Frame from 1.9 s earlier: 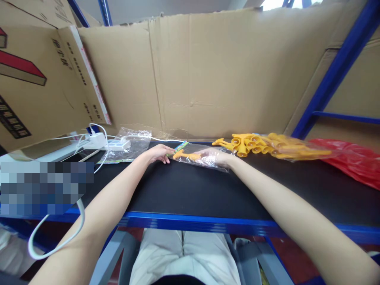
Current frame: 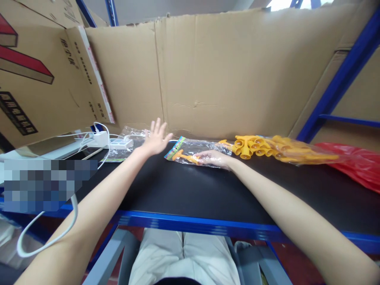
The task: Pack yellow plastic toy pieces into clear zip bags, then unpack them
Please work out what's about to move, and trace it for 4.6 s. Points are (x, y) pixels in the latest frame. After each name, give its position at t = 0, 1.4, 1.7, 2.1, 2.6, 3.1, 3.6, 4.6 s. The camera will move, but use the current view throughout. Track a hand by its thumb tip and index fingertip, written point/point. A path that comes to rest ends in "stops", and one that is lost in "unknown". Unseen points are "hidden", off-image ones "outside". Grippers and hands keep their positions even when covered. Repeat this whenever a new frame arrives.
clear zip bag with colorful header: (191, 152) (182, 153) (181, 153) (181, 153) (190, 157) (191, 156) (193, 155) (194, 156)
yellow plastic toy piece: hidden hidden (226, 133) (208, 154) (201, 156) stops
left hand: (171, 134)/(165, 123) (179, 150)/(178, 145) (179, 150)/(178, 145) (180, 150)/(179, 145) (188, 153)/(186, 147) (188, 146)/(187, 143) stops

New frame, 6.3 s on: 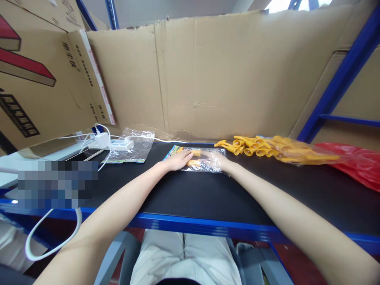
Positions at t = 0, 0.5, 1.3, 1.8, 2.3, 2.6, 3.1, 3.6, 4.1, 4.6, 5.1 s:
clear zip bag with colorful header: (195, 159) (195, 160) (195, 159) (192, 157) (183, 153) (182, 153) (181, 153) (182, 152) (189, 158) (191, 161) (191, 162)
yellow plastic toy piece: (194, 153) (192, 153) (191, 153) (183, 149) (183, 149) (183, 149) (183, 149) (183, 149) (186, 152) (190, 156) (190, 158)
yellow plastic toy piece: hidden hidden (229, 147) (229, 147) (225, 145) (229, 146) (215, 155) (213, 150) (203, 152) stops
left hand: (193, 153)/(192, 152) (192, 156)/(193, 151) (190, 155)/(191, 150) (186, 154)/(187, 149) (179, 151)/(180, 146) (178, 150)/(178, 146) (177, 151)/(178, 146) (178, 151)/(178, 146) (184, 152)/(184, 152) (189, 154)/(189, 155) (189, 151)/(189, 154)
right hand: (202, 160)/(197, 156) (200, 161)/(197, 154) (203, 162)/(197, 157) (202, 163)/(195, 163) (218, 147)/(215, 144) (229, 153)/(228, 150) (217, 154)/(212, 153) (220, 150)/(212, 147) (209, 154)/(208, 155) (214, 155)/(213, 157) (212, 156)/(212, 157)

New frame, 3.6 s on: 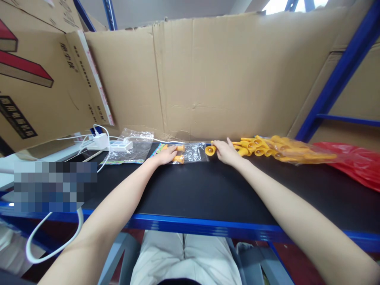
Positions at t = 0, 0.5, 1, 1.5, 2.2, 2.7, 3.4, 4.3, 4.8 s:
clear zip bag with colorful header: (181, 153) (188, 158) (191, 161) (191, 162) (192, 159) (191, 158) (189, 156) (187, 156) (182, 154)
yellow plastic toy piece: (179, 148) (185, 152) (189, 156) (190, 158) (186, 156) (186, 156) (187, 152) (186, 151) (180, 149)
yellow plastic toy piece: (212, 150) (202, 153) (203, 153) (203, 154) (197, 155) (194, 153) (196, 151) (195, 151) (192, 151)
left hand: (177, 151)/(178, 147) (184, 152)/(184, 152) (189, 154)/(189, 156) (188, 151)/(189, 155) (178, 141)/(179, 145) (176, 141)/(179, 143) (181, 153)/(183, 154) (181, 154)/(184, 154) (173, 152)/(178, 152)
right hand: (219, 150)/(211, 148) (208, 154)/(207, 155) (213, 155)/(212, 157) (212, 156)/(211, 158) (206, 154)/(207, 153) (201, 162)/(200, 152) (202, 160)/(197, 153) (203, 158)/(198, 157) unknown

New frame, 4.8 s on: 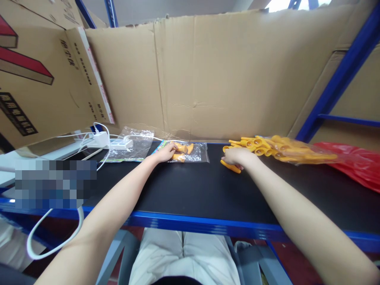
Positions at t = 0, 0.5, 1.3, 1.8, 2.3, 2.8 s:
yellow plastic toy piece: (226, 159) (221, 160) (208, 156) (209, 158) (203, 156) (201, 157)
left hand: (173, 151)/(178, 151) (174, 150)/(178, 150) (175, 151)/(179, 151) (177, 152)/(180, 152) (180, 153)/(183, 154) (181, 152)/(186, 150)

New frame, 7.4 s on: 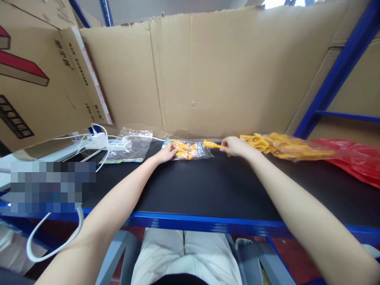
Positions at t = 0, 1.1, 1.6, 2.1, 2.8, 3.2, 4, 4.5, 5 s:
clear zip bag with colorful header: (188, 150) (195, 152) (196, 153) (196, 154) (196, 154) (196, 153) (199, 156) stops
yellow plastic toy piece: (215, 146) (209, 155) (209, 152) (206, 153) (203, 151) hidden hidden hidden hidden
left hand: (177, 150)/(175, 149) (184, 150)/(183, 150) (183, 147)/(183, 148) (184, 146)/(184, 145) (185, 147)/(185, 148) (182, 141)/(183, 144) (184, 147)/(185, 144) (185, 148)/(186, 146) (187, 149)/(188, 151)
right hand: (222, 150)/(224, 150) (212, 156)/(212, 157) (211, 148)/(210, 145) (209, 151)/(204, 147) (211, 154)/(218, 159) (208, 156)/(214, 156) (203, 156)/(211, 158) (207, 157)/(214, 157) (215, 162)/(217, 161)

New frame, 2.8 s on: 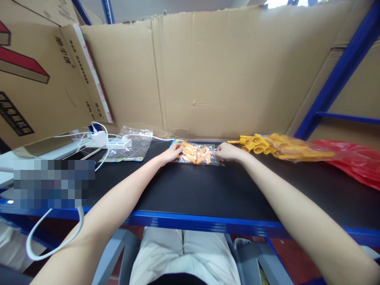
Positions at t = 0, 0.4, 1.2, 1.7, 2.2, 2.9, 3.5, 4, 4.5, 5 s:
clear zip bag with colorful header: (197, 154) (196, 152) (200, 156) (200, 157) (200, 157) (191, 156) (190, 162) (203, 168) (199, 168) (198, 168)
left hand: (185, 147)/(185, 147) (182, 141)/(183, 143) (184, 146)/(185, 143) (185, 147)/(186, 146) (187, 148)/(188, 151) (183, 145)/(183, 143) (181, 147)/(180, 142) (181, 149)/(174, 153) (180, 151)/(178, 151) (182, 151)/(178, 148)
right hand: (212, 154)/(219, 159) (208, 155)/(214, 156) (203, 156)/(212, 158) (208, 157)/(214, 157) (215, 162)/(217, 161) (211, 149)/(214, 151) (211, 147)/(217, 151) (208, 149)/(210, 154) (211, 154)/(213, 153) (207, 153)/(210, 155)

